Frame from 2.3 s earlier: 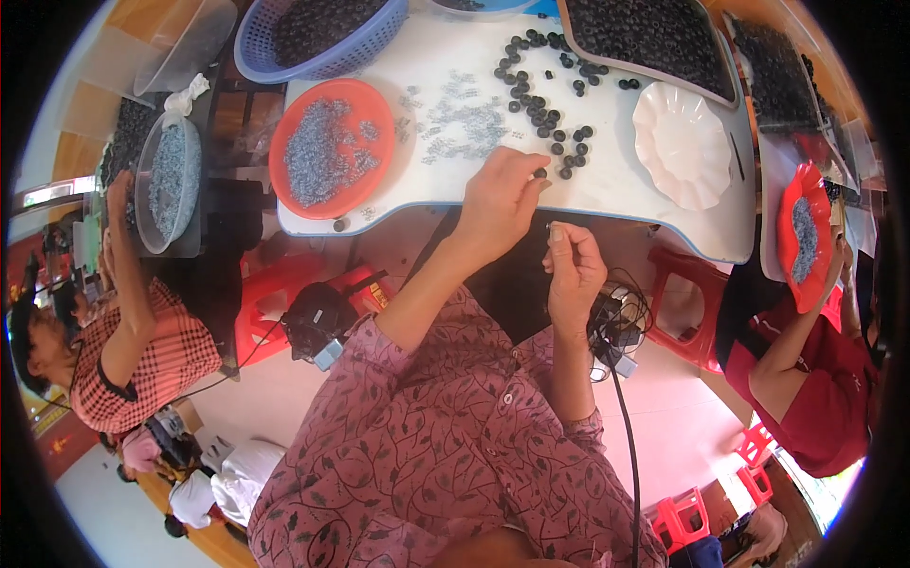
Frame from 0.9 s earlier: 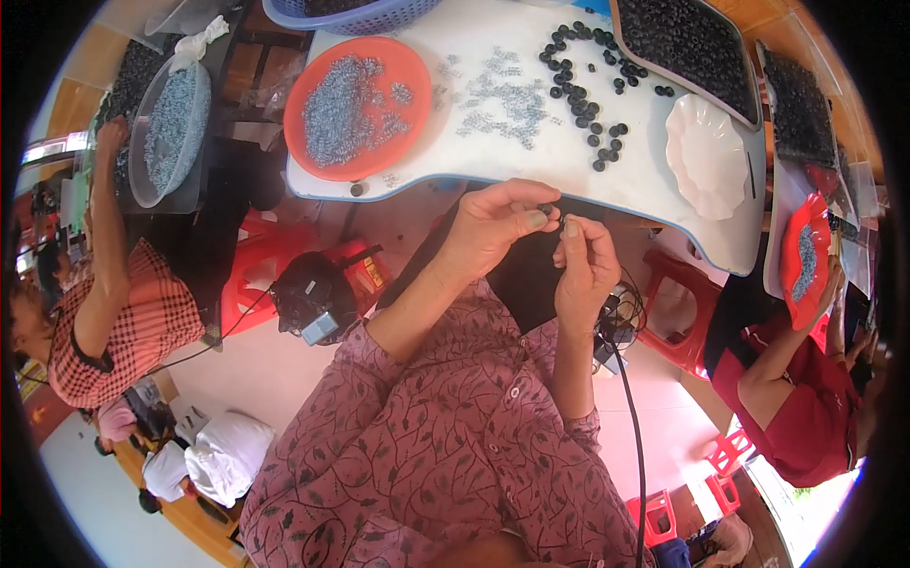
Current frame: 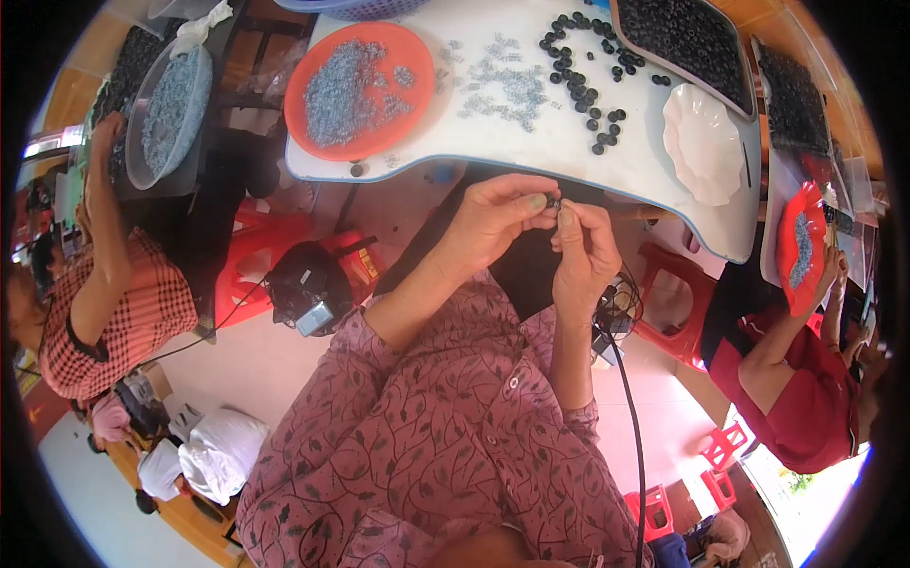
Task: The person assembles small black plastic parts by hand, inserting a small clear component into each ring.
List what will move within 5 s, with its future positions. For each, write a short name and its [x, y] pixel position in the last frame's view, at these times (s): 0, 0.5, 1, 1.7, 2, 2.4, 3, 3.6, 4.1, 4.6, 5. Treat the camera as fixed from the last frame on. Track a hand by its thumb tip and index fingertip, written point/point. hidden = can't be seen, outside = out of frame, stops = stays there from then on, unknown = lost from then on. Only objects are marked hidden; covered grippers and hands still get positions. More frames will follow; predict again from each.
small black plastic ring: [550, 203] [553, 210] [544, 200] [520, 182] [526, 184] [529, 188] [524, 182] [527, 185] [528, 186] [524, 181] [528, 188]
small black plastic cap: hidden hidden hidden hidden hidden hidden hidden [571, 133] [569, 147] [565, 157] [561, 166]
left hand: [535, 198]/[549, 183] [541, 211]/[552, 197] [531, 200]/[545, 188] [505, 179]/[521, 168] [513, 180]/[528, 172] [515, 183]/[529, 175] [509, 176]/[525, 170] [511, 179]/[529, 173] [513, 179]/[531, 173] [507, 175]/[528, 168] [514, 183]/[532, 174]
right hand: [565, 214]/[566, 206] [559, 218]/[564, 212] [549, 206]/[551, 202] [564, 146]/[566, 136] [602, 159]/[605, 149] [600, 131]/[603, 122] [593, 88]/[595, 90] [578, 136]/[581, 131] [582, 158]/[581, 144] [572, 149]/[572, 141] [570, 160]/[575, 152]

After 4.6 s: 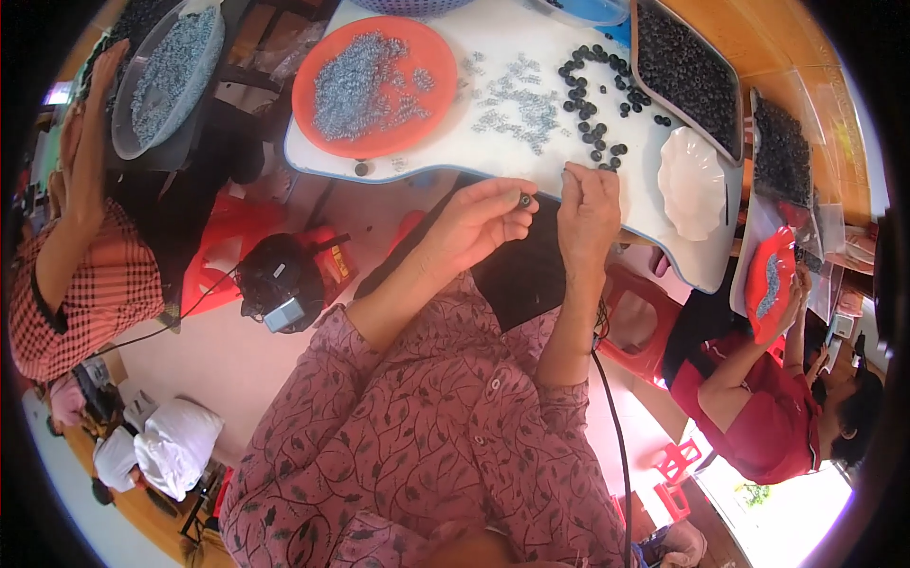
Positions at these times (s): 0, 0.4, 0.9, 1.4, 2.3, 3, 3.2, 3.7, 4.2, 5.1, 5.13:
small black plastic cap: [565, 182] [561, 191] [556, 202] [546, 207] [545, 214] [542, 217] [539, 218] hidden hidden hidden hidden
left hand: [510, 193]/[530, 189] [516, 201]/[533, 194] [515, 199]/[531, 192] [519, 201]/[536, 197] [525, 206]/[540, 199] [524, 205]/[538, 200] [526, 207]/[537, 201] [522, 213]/[531, 206] stops
right hand: [572, 175]/[573, 168] [569, 185]/[575, 179] [563, 209]/[565, 195] [547, 217]/[553, 205] [544, 220]/[549, 210] [547, 221]/[552, 214] [545, 221]/[549, 214] [527, 226]/[533, 217] [540, 232]/[552, 210] [537, 230]/[543, 215] [536, 231]/[542, 215]

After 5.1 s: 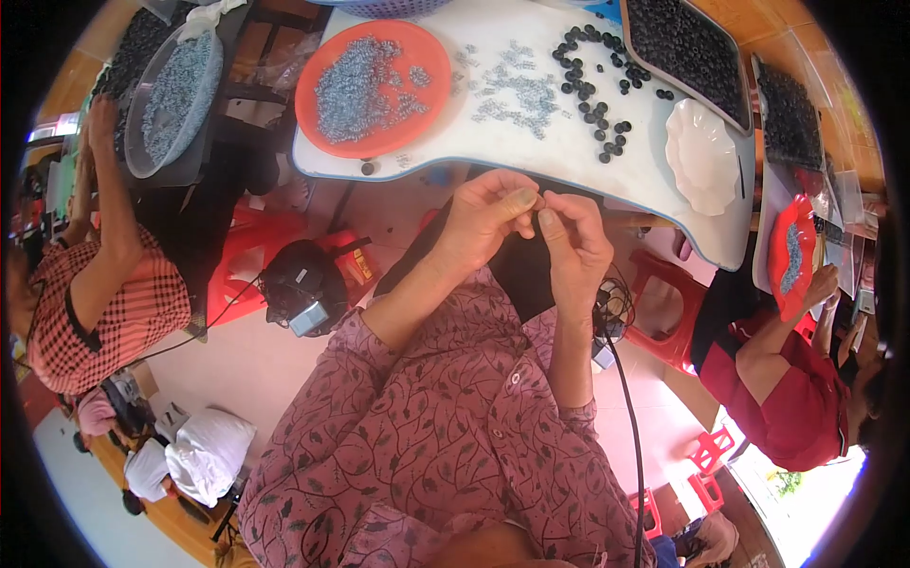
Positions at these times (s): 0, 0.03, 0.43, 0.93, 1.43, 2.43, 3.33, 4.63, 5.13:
small black plastic ring: [539, 200] [539, 201] [548, 203] [547, 209] [549, 210] [555, 209] hidden hidden hidden
left hand: [525, 194]/[531, 188] [526, 195]/[531, 189] [544, 218]/[552, 187] [544, 221]/[554, 196] [545, 221]/[555, 199] [548, 209]/[555, 197] [545, 219]/[545, 208] [561, 118]/[562, 111] [568, 162]/[569, 156]
right hand: [546, 213]/[551, 197] [546, 214]/[550, 197] [558, 212]/[560, 200] [557, 215]/[555, 210] [563, 215]/[557, 212] [560, 216]/[559, 213] [553, 212]/[548, 221] [557, 202]/[554, 208] [578, 198]/[579, 190]

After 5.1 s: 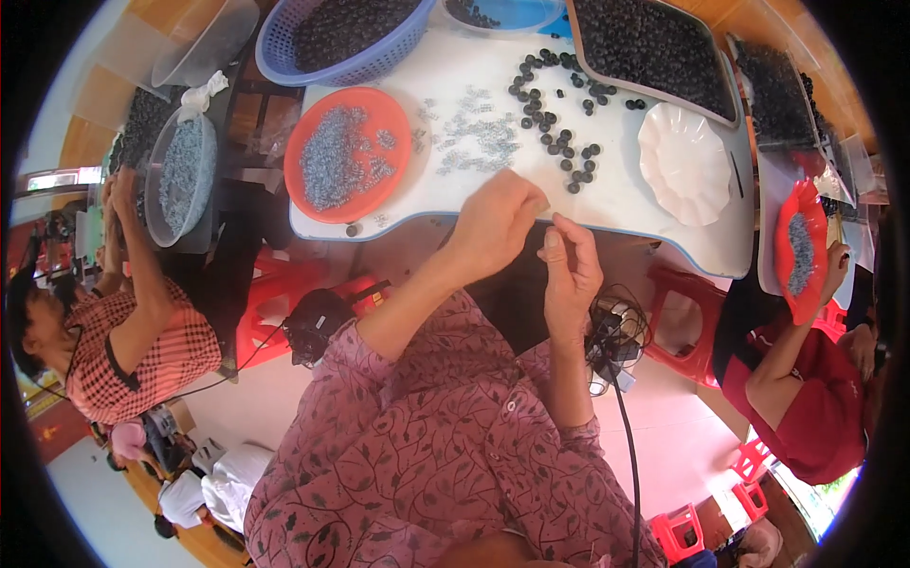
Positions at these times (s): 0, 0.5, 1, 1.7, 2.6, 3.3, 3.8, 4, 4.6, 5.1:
small black plastic ring: hidden hidden hidden [537, 198] [540, 235] [543, 242] [536, 233] [533, 231] [526, 237] [522, 230]
tiny clear plastic insert: hidden [560, 227] [549, 233] [552, 235] [545, 239] hidden hidden hidden hidden hidden
left hand: [534, 201]/[535, 195] [547, 220]/[544, 218] [527, 133]/[526, 118] [528, 189]/[544, 187] [528, 227]/[546, 225] [534, 236]/[547, 233] [525, 230]/[538, 225] [523, 228]/[536, 225] [517, 231]/[531, 227] [512, 226]/[527, 220]
right hand: [551, 236]/[551, 226] [560, 235]/[563, 225] [553, 238]/[553, 232] [556, 238]/[557, 232] [547, 248]/[552, 235] [548, 248]/[553, 241] [546, 235]/[549, 232] [568, 184]/[571, 179] [571, 96]/[574, 90] [570, 166]/[570, 159]

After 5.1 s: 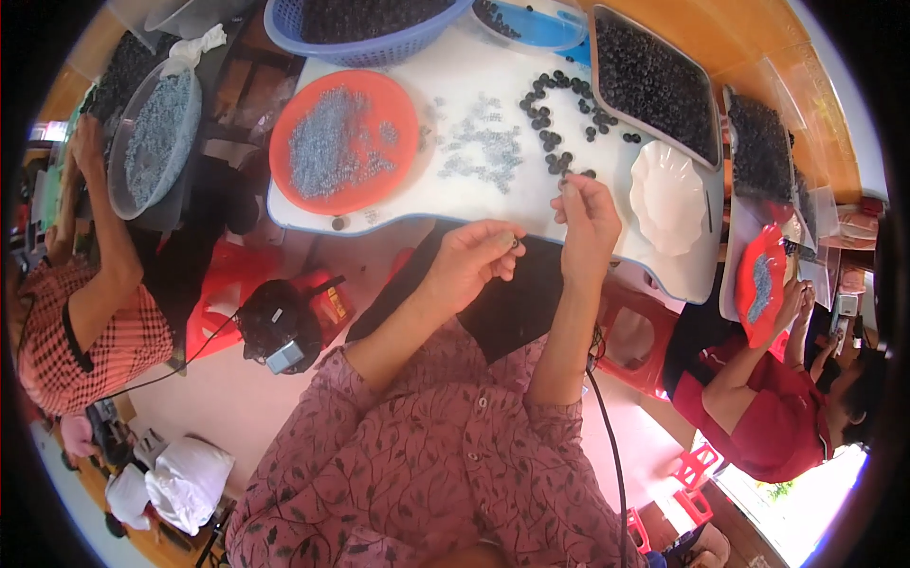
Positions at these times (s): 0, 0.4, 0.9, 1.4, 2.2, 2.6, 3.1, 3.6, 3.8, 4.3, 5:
small black plastic cap: [566, 177] [545, 236] [540, 244] [543, 246] [534, 252] [533, 252] [534, 250] [534, 252] [534, 252] [535, 253] hidden
right hand: [567, 186]/[567, 179] [549, 241]/[561, 221] [544, 251]/[560, 227] [545, 254]/[549, 239] [535, 261]/[545, 245] [533, 261]/[541, 246] [535, 258]/[545, 245] [536, 259]/[550, 247] unknown

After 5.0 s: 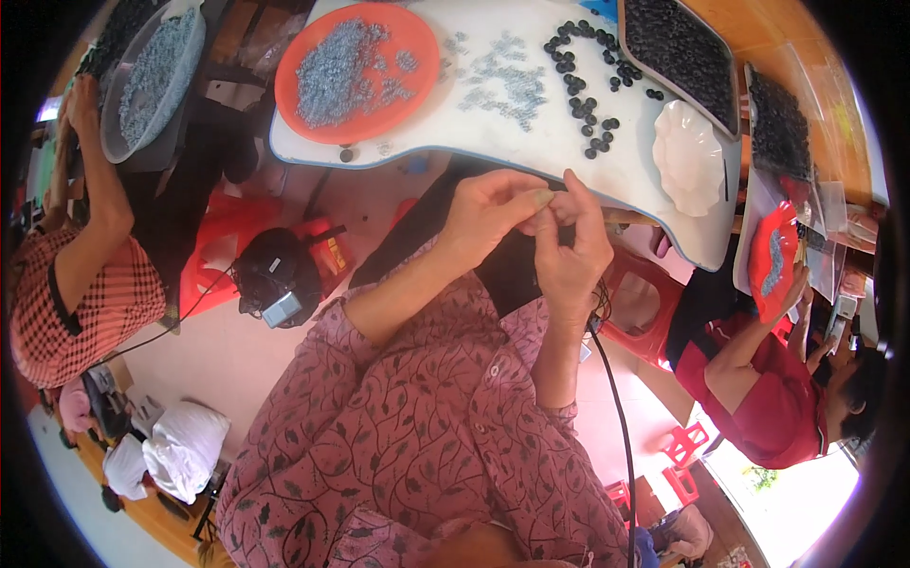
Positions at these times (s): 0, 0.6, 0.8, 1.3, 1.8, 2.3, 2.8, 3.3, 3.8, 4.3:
left hand: [536, 192]/[547, 186] [524, 186]/[541, 181] [517, 183]/[538, 179] [516, 176]/[535, 175] [532, 203]/[534, 183] [535, 208]/[544, 189] [536, 193]/[547, 180] outside [600, 88]/[615, 86] [606, 99]/[611, 97]
right hand: [543, 205]/[568, 176] [555, 210]/[588, 180] [570, 207]/[597, 183] [563, 205]/[586, 183] [548, 204]/[551, 192] [551, 208]/[552, 202] [552, 200]/[548, 193] [555, 193]/[552, 189] [575, 186]/[572, 185] [573, 188]/[572, 187]

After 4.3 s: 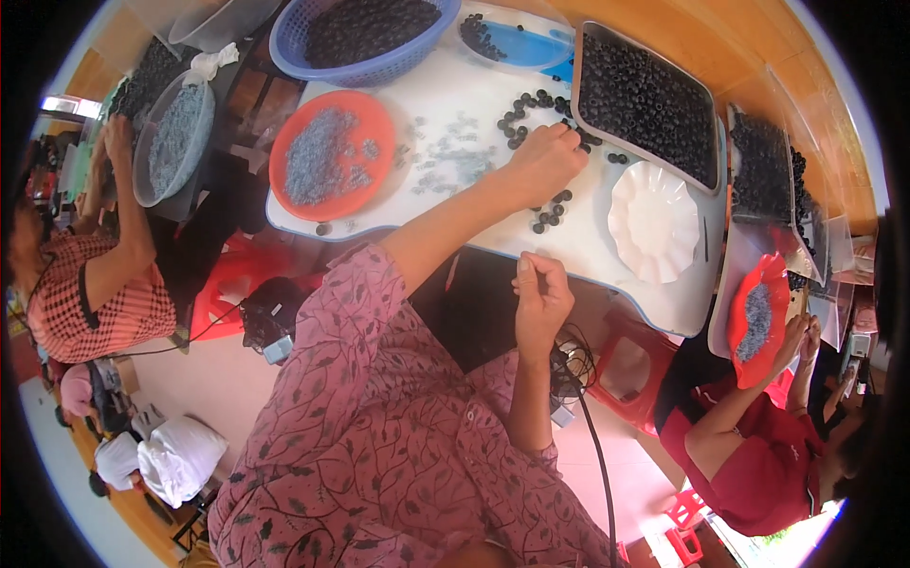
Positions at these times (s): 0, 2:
left hand: [566, 168]/[572, 165] [446, 236]/[470, 232]
right hand: [525, 261]/[525, 259] [509, 232]/[511, 225]

